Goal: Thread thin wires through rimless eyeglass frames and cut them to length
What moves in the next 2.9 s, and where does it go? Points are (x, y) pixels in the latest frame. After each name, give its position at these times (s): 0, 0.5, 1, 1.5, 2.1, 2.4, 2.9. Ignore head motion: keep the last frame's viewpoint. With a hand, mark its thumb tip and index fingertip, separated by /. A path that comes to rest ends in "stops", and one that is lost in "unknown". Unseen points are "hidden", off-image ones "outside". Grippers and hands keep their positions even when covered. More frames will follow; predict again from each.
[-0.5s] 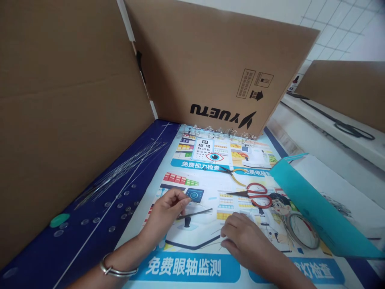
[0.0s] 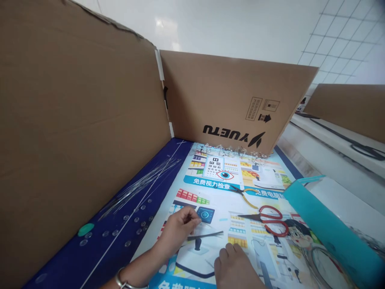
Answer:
short thin silver wire: hidden hidden hidden (212, 234) (203, 247) (206, 235) (212, 251)
left hand: (199, 219)/(196, 222) (197, 223)/(197, 228) (203, 225)/(200, 229) (205, 230)/(205, 234) (190, 245)/(192, 256) (196, 236)/(200, 244) (195, 234)/(199, 236)
right hand: (220, 268)/(222, 269) (254, 253)/(246, 251) (221, 228)/(216, 211) (220, 233)/(217, 241) (212, 249)/(208, 250) (217, 238)/(213, 246) (234, 241)/(232, 251)

